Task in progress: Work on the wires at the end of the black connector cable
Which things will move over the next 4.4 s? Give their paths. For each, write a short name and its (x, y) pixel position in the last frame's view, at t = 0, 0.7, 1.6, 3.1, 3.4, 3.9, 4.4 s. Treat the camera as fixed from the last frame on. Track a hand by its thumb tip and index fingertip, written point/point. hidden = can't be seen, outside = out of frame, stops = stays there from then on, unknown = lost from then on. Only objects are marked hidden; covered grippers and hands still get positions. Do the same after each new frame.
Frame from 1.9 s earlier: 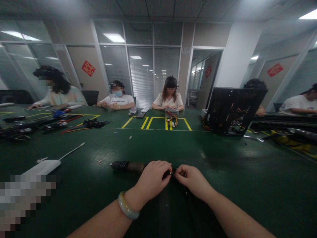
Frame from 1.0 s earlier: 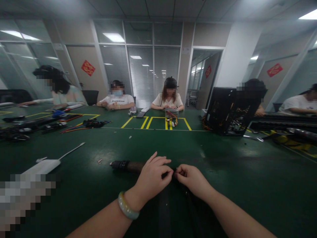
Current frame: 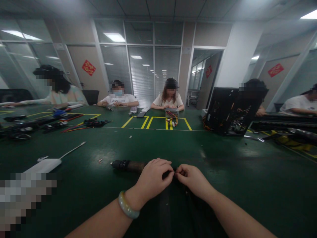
black connector cable: (174, 171) (175, 170) (174, 171) (174, 170) (173, 171) (173, 175) (185, 228)
left hand: (172, 173)/(173, 173) (171, 173)/(174, 172) (171, 173)/(172, 172) (170, 174)/(173, 172) (170, 175)/(173, 173) (171, 179)/(172, 177) (181, 235)/(183, 229)
right hand: (177, 175)/(176, 177) (176, 175)/(177, 178) (177, 175)/(176, 178) (176, 175)/(176, 177) (176, 175)/(176, 177) (177, 178)/(177, 180) (188, 230)/(189, 236)

